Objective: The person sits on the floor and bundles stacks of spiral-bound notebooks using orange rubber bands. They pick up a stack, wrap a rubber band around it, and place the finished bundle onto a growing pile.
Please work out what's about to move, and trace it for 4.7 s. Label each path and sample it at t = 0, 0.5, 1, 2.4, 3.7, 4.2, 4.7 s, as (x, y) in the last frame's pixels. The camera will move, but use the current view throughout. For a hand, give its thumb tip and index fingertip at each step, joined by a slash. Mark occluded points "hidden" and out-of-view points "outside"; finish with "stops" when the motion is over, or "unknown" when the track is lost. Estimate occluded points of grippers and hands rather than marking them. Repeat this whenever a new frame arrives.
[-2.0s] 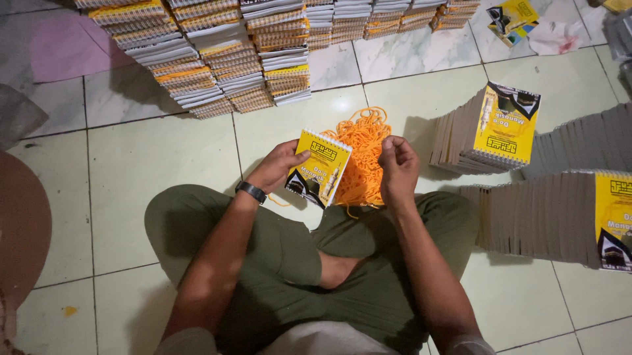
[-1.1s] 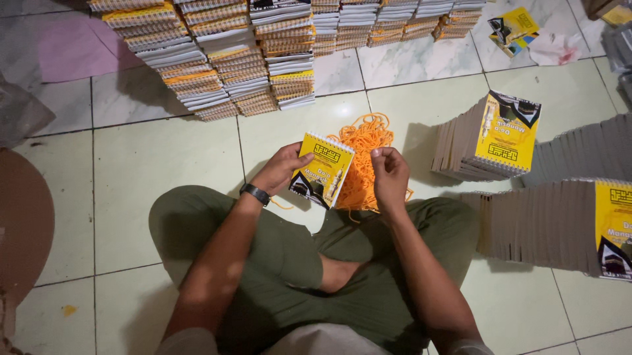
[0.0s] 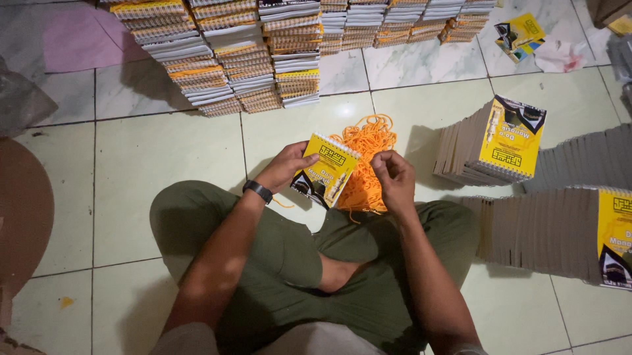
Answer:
orange cord: (372, 162) (363, 159) (358, 164) (367, 163) stops
right hand: (375, 158)/(372, 161) (368, 157)/(368, 154) (354, 164)/(358, 145) (371, 165)/(375, 137) (373, 163)/(380, 137) (372, 161)/(381, 138) (372, 167)/(379, 142)

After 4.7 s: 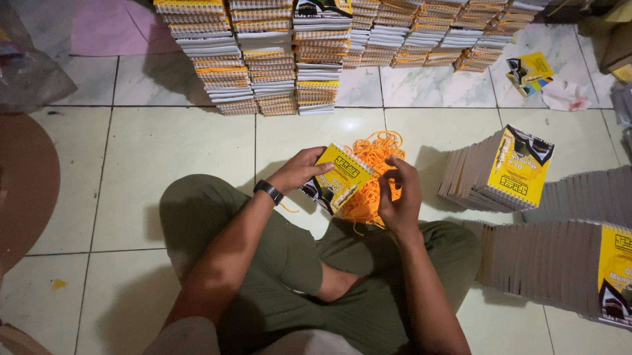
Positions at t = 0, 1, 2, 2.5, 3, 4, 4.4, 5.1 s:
right hand: (385, 178)/(395, 154) (379, 176)/(381, 162) (388, 175)/(386, 160) (384, 177)/(385, 162) (372, 178)/(379, 154) (388, 174)/(386, 158) (390, 176)/(394, 157) (364, 180)/(384, 155)

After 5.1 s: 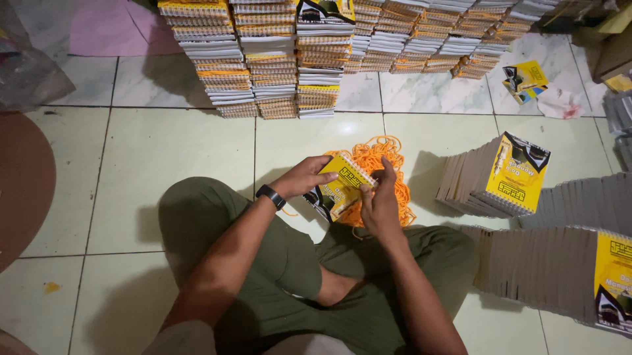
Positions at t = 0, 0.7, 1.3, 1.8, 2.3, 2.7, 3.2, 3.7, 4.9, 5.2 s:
yellow spiral-bound booklet: (339, 188) (329, 197) stops
orange cord: (372, 184) (349, 174) (309, 172) (351, 172) (346, 176) (340, 173) (305, 150) (297, 145) (298, 146) (299, 151)
left hand: (340, 178)/(344, 173) (340, 161)/(345, 160) (267, 122)/(275, 121) (280, 125)/(279, 114) (343, 169)/(345, 167) (340, 159)/(338, 156) (286, 120)/(285, 122) (262, 108)/(262, 104) (261, 110)/(250, 95) (270, 114)/(255, 93)
right hand: (365, 184)/(385, 160) (354, 182)/(363, 165) (350, 200)/(345, 177) (429, 168)/(433, 161) (358, 171)/(363, 151) (340, 182)/(353, 167) (366, 198)/(363, 193) (377, 190)/(379, 193) (386, 189)/(387, 199) (386, 187)/(388, 194)

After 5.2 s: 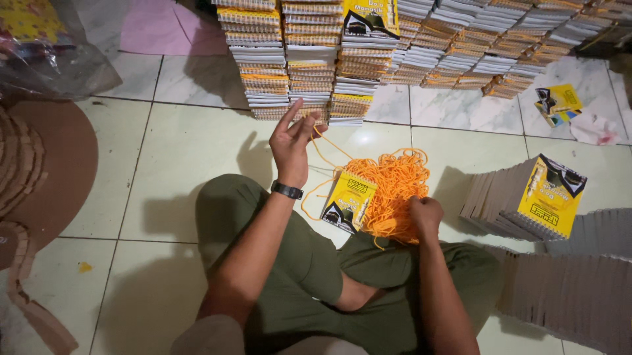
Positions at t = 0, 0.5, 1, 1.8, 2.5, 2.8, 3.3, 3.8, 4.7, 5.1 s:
orange cord: (332, 158) (378, 200) (377, 205) (379, 194) stops
left hand: (314, 121)/(300, 100) (382, 201)/(390, 167) (378, 206)/(390, 177) (379, 189)/(378, 188) (382, 191)/(388, 187) (381, 189)/(387, 185) (381, 190)/(383, 188) (380, 187)/(379, 186) (377, 190)/(374, 185) (380, 198)/(374, 196)
right hand: (413, 200)/(414, 207) (382, 202)/(382, 185) (377, 206)/(377, 199) (381, 195)/(382, 195) (389, 187)/(387, 184) (385, 188)/(384, 187) (386, 188)/(381, 189) stops

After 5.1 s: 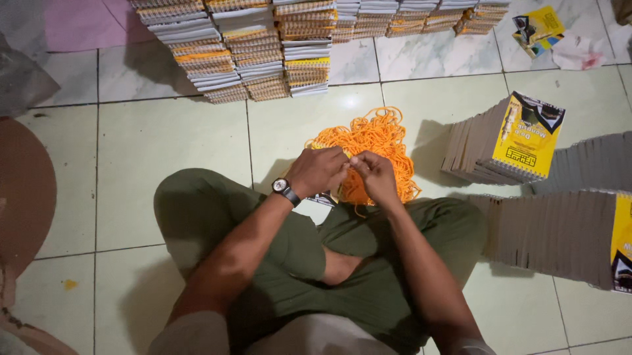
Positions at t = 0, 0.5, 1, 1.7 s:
yellow spiral-bound booklet: (326, 180) (326, 180) (324, 181) (274, 156)
orange cord: (349, 163) (344, 162) (353, 175) (419, 153)
left hand: (346, 168)/(340, 167) (344, 166)/(334, 167) (327, 162)/(314, 144) (251, 124)/(245, 139)
right hand: (349, 159)/(348, 163) (347, 153)/(345, 160) (395, 167)/(384, 172) (608, 190)/(599, 185)

